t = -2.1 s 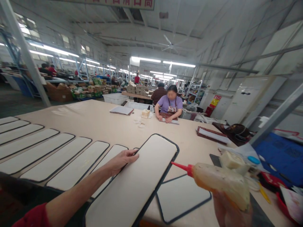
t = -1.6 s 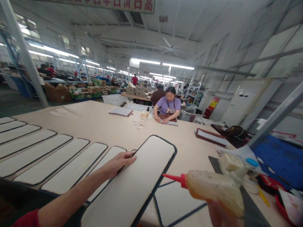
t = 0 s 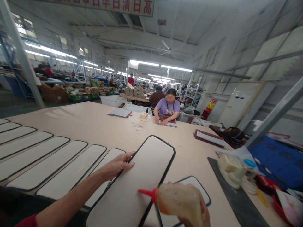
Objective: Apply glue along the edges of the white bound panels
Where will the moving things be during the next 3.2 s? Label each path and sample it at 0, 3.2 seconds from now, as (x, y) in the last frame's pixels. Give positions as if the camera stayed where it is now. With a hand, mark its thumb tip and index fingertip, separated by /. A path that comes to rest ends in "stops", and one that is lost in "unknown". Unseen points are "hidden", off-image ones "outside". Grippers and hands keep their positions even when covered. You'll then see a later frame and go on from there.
white panel with dark binding: (133, 183) (118, 194)
glue bottle with red nozzle: (176, 201) (214, 179)
left hand: (138, 166)/(143, 155) (125, 170)/(134, 161)
right hand: (184, 203)/(189, 186) (203, 185)/(210, 168)

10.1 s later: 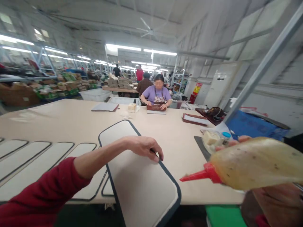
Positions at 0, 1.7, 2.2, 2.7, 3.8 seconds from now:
white panel with dark binding: (138, 177) (90, 208) (89, 195) (91, 192) (88, 201)
glue bottle with red nozzle: (253, 165) (198, 160) (195, 160) (194, 160) (193, 172)
left hand: (159, 164)/(161, 165) (118, 185)/(123, 178) (116, 167)/(118, 166) (116, 156)/(111, 160) (115, 161)/(112, 165)
right hand: (270, 164)/(253, 144) (211, 142)/(187, 140) (213, 154)/(193, 139) (206, 149)/(196, 142) (206, 158)/(191, 155)

